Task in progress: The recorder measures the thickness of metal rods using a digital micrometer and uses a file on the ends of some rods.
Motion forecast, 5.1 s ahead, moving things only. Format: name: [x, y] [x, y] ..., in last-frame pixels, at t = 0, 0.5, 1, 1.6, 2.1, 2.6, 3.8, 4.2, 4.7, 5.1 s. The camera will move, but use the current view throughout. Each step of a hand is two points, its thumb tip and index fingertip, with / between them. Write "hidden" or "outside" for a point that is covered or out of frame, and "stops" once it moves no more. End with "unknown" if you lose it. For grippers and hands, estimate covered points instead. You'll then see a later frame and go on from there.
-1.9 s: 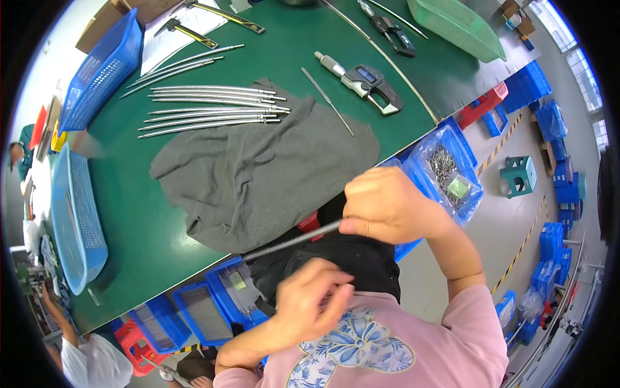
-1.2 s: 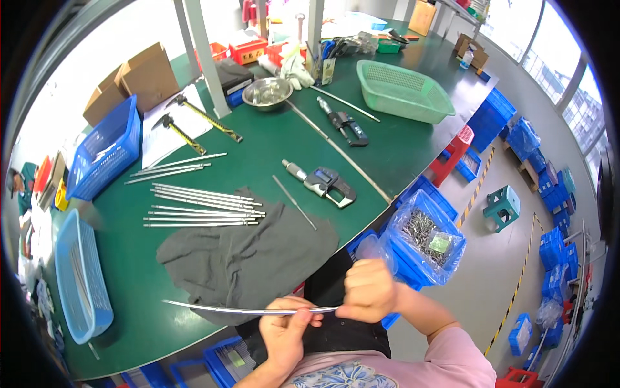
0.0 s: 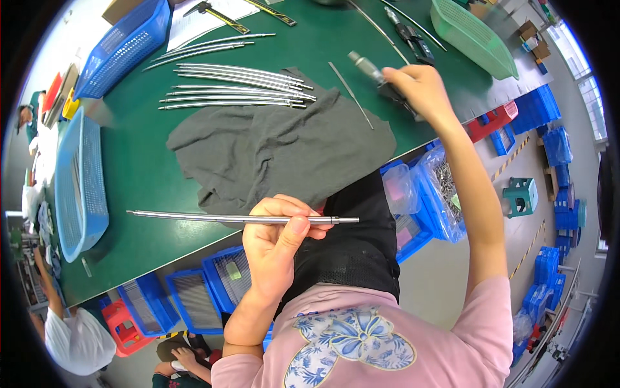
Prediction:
digital micrometer: [389, 87] [402, 199] [400, 194] [393, 201] [393, 202] [391, 207] [385, 210] stops
steel rod: [243, 219] [274, 215] [264, 223] [268, 222] [269, 222] [272, 223] stops
left hand: [302, 216]/[301, 212] [327, 225]/[325, 221] [306, 232]/[304, 229] [308, 233]/[304, 229] [308, 234]/[305, 231] [318, 237]/[314, 234] [324, 243]/[316, 241] [327, 243]/[320, 238] stops
right hand: [387, 75]/[396, 76] [414, 164]/[377, 189] [419, 146]/[380, 181] [411, 153]/[369, 189] [419, 151]/[364, 193] [405, 162]/[371, 191] [405, 163]/[369, 195] [402, 163]/[362, 198] [408, 164]/[360, 201] [407, 165]/[357, 201]

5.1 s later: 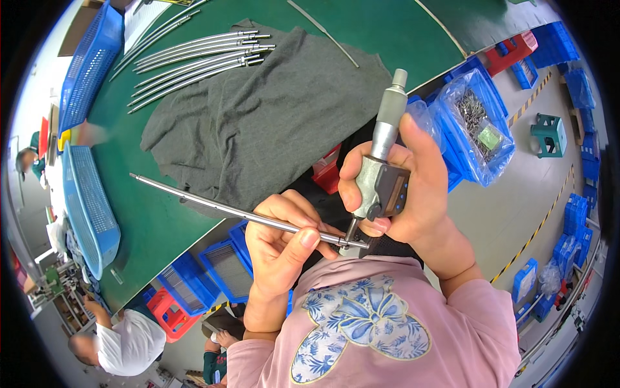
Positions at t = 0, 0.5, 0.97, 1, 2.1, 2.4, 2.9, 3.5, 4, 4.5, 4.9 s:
digital micrometer: [382, 184] [379, 186] [367, 187] [367, 188] [368, 193] [371, 191] [369, 191] [416, 140] [422, 96] [442, 103] [438, 101]
steel rod: [247, 215] [249, 213] [253, 212] [252, 213] [254, 215] [257, 211] [259, 211] [177, 186] [73, 76] [97, 59] [88, 77]
left hand: [311, 230]/[310, 224] [310, 229]/[308, 224] [301, 229]/[299, 223] [301, 229]/[298, 223] [297, 234]/[295, 225] [297, 233]/[296, 224] [296, 231]/[292, 222] [230, 208]/[237, 200] [81, 54]/[87, 54] [99, 42]/[99, 47] [95, 49]/[95, 53]
right hand: [412, 111]/[345, 170] [407, 114]/[342, 170] [398, 115]/[333, 170] [396, 115]/[333, 171] [390, 121]/[329, 175] [396, 119]/[333, 173] [391, 121]/[326, 178] [450, 93]/[393, 109] [452, 59]/[407, 66] [476, 67]/[426, 76] [477, 67]/[431, 70]

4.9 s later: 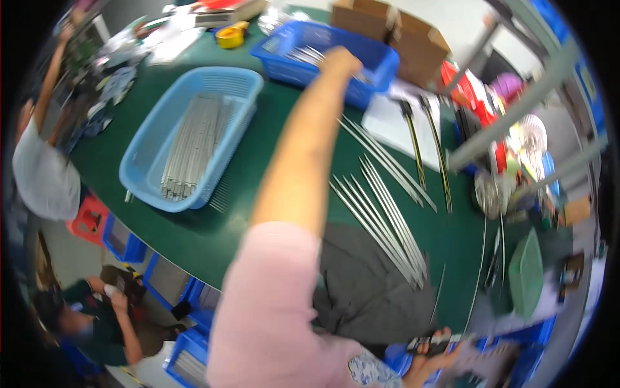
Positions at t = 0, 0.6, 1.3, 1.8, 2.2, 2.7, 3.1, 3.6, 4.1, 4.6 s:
digital micrometer: [435, 344] [429, 342] [426, 340] [423, 350] [413, 359] [408, 364] [405, 366] [404, 368] [402, 367] [398, 367]
steel rod: [388, 238] [388, 238] [415, 199] [343, 290] [327, 311] [322, 313] [321, 315] [319, 315] [312, 308] [313, 312]
left hand: [362, 67]/[354, 63] [342, 189]/[343, 186] [439, 257]/[438, 250] [383, 313]/[388, 311] [365, 335]/[369, 333] [364, 341]/[365, 338] [362, 342]/[362, 340] [359, 343]/[360, 341] [354, 337]/[354, 334] [354, 342]/[354, 337]
right hand: [464, 344]/[447, 331] [454, 342]/[436, 327] [448, 339]/[430, 325] [450, 339]/[429, 338] [440, 343]/[414, 347] [436, 346]/[406, 352] [434, 349]/[403, 355] [434, 349]/[402, 356] [429, 350]/[398, 356] [424, 349]/[399, 354]

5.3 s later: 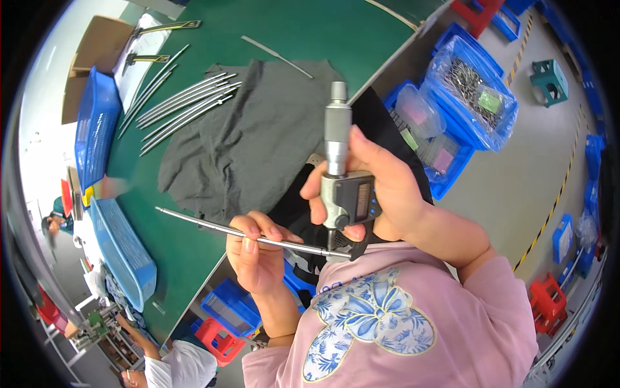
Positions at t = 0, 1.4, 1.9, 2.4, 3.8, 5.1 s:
digital micrometer: [346, 197] [381, 193] [375, 200] [405, 203] [384, 181] [378, 187]
steel rod: [253, 238] [293, 250] [293, 254] [292, 230] [274, 226] [273, 228]
left hand: [242, 242]/[252, 234] [267, 254]/[248, 250] [268, 257]/[249, 255] [264, 237]/[249, 239] [328, 232]/[331, 222] [326, 236]/[328, 229]
right hand: [358, 123]/[312, 192] [385, 115]/[345, 192] [369, 129]/[341, 203] [380, 238]/[378, 217] [399, 103]/[354, 174] [387, 115]/[347, 182]

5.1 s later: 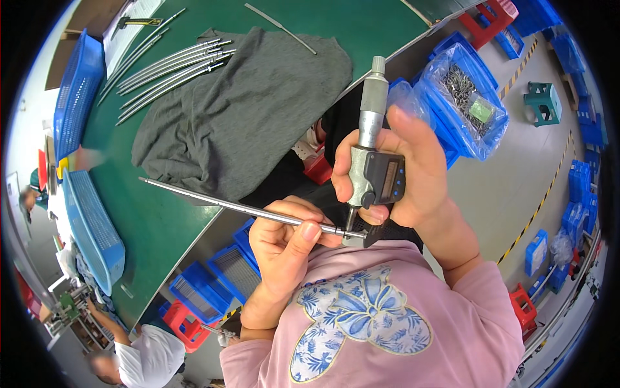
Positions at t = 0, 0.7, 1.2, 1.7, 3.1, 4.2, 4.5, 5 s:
digital micrometer: [375, 175] [374, 174] [370, 176] [371, 177] [376, 160] [383, 66] [388, 66] [182, 46]
steel rod: [253, 210] [252, 210] [251, 212] [253, 212] [234, 205] [167, 109] stops
steel rod: hidden hidden hidden hidden hidden [132, 67] [142, 57] [115, 113]
left hand: [312, 224]/[314, 216] [313, 224]/[315, 214] [312, 226]/[311, 217] [310, 226]/[312, 218] [290, 218]/[293, 210] [145, 64]/[145, 61] [157, 55]/[157, 55] [137, 108]/[127, 95]
right hand: [393, 101]/[342, 166] [399, 99]/[339, 161] [398, 99]/[331, 163] [399, 100]/[331, 167] [407, 89]/[337, 141] [395, 31]/[361, 46] [397, 34]/[364, 48] [167, 83]/[172, 51]

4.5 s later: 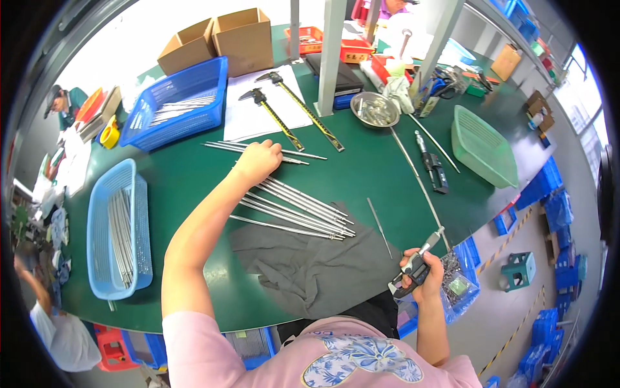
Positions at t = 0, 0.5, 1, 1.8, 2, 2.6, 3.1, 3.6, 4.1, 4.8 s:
digital micrometer: [416, 268] [355, 232] [365, 271] [371, 298] [384, 282] [377, 281] [371, 282] [370, 284] [365, 287] [360, 287]
steel rod: [260, 151] [269, 216] [273, 281] [283, 291] [277, 300] [285, 303] stops
left hand: [271, 161]/[271, 160] [284, 226]/[289, 216] [289, 287]/[296, 275] [300, 292]/[313, 290] [309, 307]/[315, 300] [319, 312]/[322, 308] [319, 310]/[322, 306] [319, 309]/[322, 308] [314, 313]/[316, 309] [307, 311]/[310, 307]
right hand: [428, 251]/[408, 252] [334, 243]/[341, 223] [334, 286]/[341, 264] [348, 303]/[353, 289] [411, 247]/[366, 269] [396, 231]/[360, 272] [387, 234]/[351, 272] [387, 235]/[348, 276] [386, 236]/[342, 279] [378, 239]/[336, 279]

